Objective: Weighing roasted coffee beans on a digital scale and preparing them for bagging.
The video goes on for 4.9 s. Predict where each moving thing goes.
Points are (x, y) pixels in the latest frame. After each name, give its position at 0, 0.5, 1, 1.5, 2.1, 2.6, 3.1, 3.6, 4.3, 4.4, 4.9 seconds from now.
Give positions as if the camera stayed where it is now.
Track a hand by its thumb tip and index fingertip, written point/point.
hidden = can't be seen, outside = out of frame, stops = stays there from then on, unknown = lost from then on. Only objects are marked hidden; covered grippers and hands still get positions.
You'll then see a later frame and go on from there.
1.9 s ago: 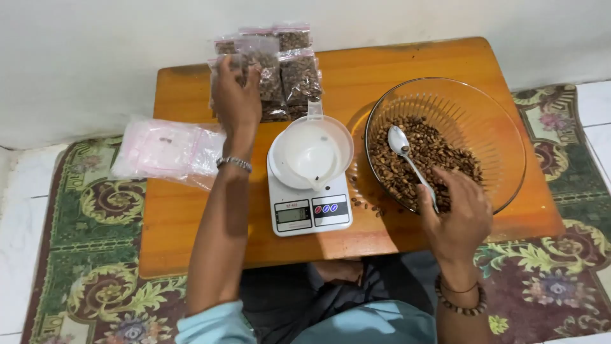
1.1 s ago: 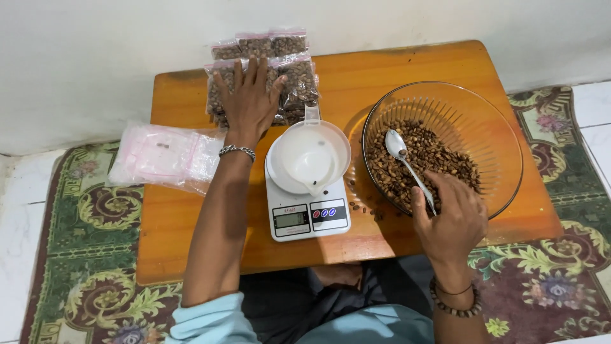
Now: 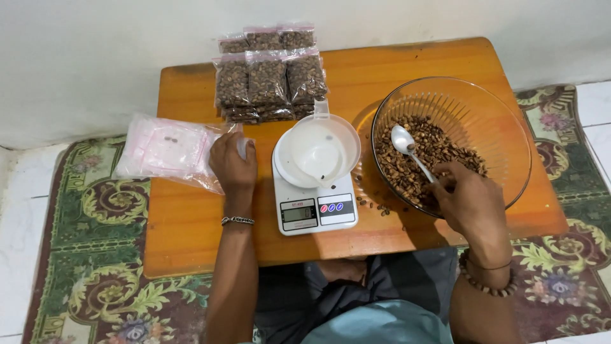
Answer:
metal spoon: (416, 160) (426, 165) (416, 157) (369, 161) (439, 159) (426, 167) (401, 159) (374, 140) (418, 169) (421, 166) (391, 159)
left hand: (251, 143)/(240, 134) (250, 146)/(242, 137) (250, 146)/(242, 136) (252, 143)/(245, 135) (263, 143)/(263, 134) (273, 147)/(273, 140) (276, 143)/(275, 142) (276, 139)/(278, 141) (280, 151)/(275, 134) (285, 157)/(283, 137) (284, 160)/(299, 148)
right hand: (436, 189)/(439, 173) (448, 185)/(447, 174) (446, 180)/(441, 165) (399, 180)/(389, 165) (454, 180)/(458, 168) (451, 186)/(450, 176) (426, 181)/(423, 166) (399, 165)/(390, 149) (436, 186)/(437, 175) (441, 185)/(442, 174) (418, 183)/(412, 166)

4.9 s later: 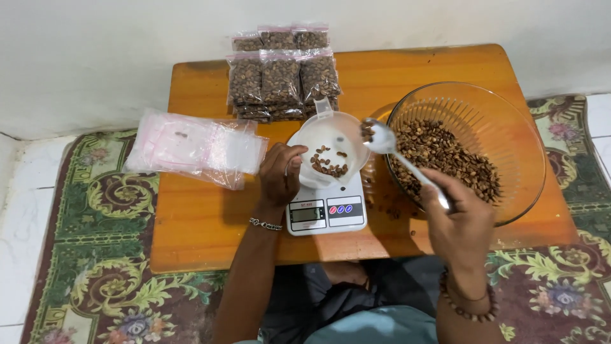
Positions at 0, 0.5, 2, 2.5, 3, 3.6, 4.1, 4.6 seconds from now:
metal spoon: (403, 161) (376, 160) (442, 178) (423, 165) (372, 170) (478, 156) (452, 190) (448, 177)
left hand: (295, 158)/(310, 147) (287, 155)/(302, 151) (265, 134)/(273, 128) stops
right hand: (430, 186)/(425, 169) (400, 186)/(393, 170) (459, 193)/(463, 187) (449, 186)/(452, 180) (392, 189)/(392, 180) (492, 166)/(496, 169) (456, 197)/(460, 190) (457, 193)/(462, 183)

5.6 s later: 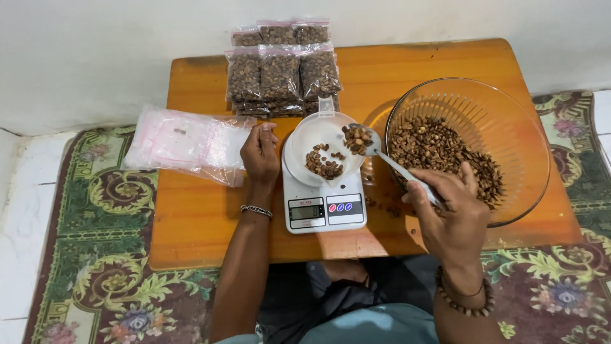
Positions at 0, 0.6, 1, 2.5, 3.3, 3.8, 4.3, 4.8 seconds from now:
metal spoon: (388, 161) (379, 161) (446, 152) (373, 167) (433, 168) (435, 161) (392, 162) (461, 169)
right hand: (413, 180)/(411, 171) (404, 181)/(402, 172) (457, 168)/(461, 162) (395, 187)/(394, 175) (444, 186)/(449, 177) (450, 181)/(456, 172) (411, 187)/(414, 179) (474, 183)/(476, 180)

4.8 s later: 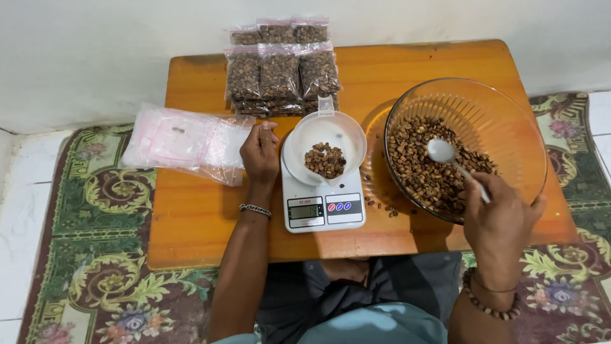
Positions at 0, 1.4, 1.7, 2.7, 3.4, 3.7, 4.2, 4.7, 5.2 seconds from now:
metal spoon: (459, 168) (396, 166) (375, 168) (433, 171) (431, 160) (394, 162) (410, 154) (429, 171) (438, 165)
right hand: (472, 182)/(474, 179) (418, 187)/(417, 178) (398, 188)/(395, 177) (445, 184)/(447, 180) (451, 179)/(454, 172) (414, 181)/(413, 173) (425, 179)/(429, 168) (438, 186)/(439, 178) (456, 179)/(458, 177)

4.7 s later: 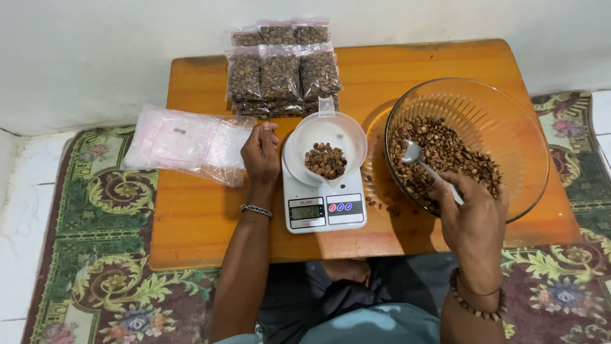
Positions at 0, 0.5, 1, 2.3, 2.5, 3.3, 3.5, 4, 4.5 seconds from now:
metal spoon: (430, 170) (439, 164) (398, 164) (435, 165) (435, 162) (429, 163) (444, 171) (431, 177) (440, 163)
right hand: (438, 186)/(439, 177) (457, 178)/(458, 176) (416, 183)/(415, 176) (449, 178)/(451, 176) (453, 178)/(456, 173) (439, 187)/(445, 175) (454, 189)/(459, 182) (447, 193)/(449, 188) (463, 183)/(463, 174)

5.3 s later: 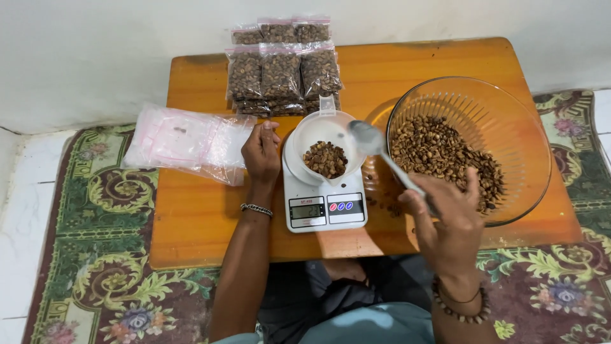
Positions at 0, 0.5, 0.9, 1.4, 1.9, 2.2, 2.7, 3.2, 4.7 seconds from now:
metal spoon: (391, 164) (436, 176) (437, 173) (430, 163) (379, 164) (418, 152) (431, 170) (436, 163) (432, 170)
right hand: (408, 192)/(410, 179) (444, 192)/(449, 185) (452, 190)/(453, 185) (452, 186)/(453, 173) (401, 185)/(399, 175) (433, 175)/(435, 162) (444, 183)/(447, 176) (458, 182)/(456, 174) (443, 184)/(445, 178)

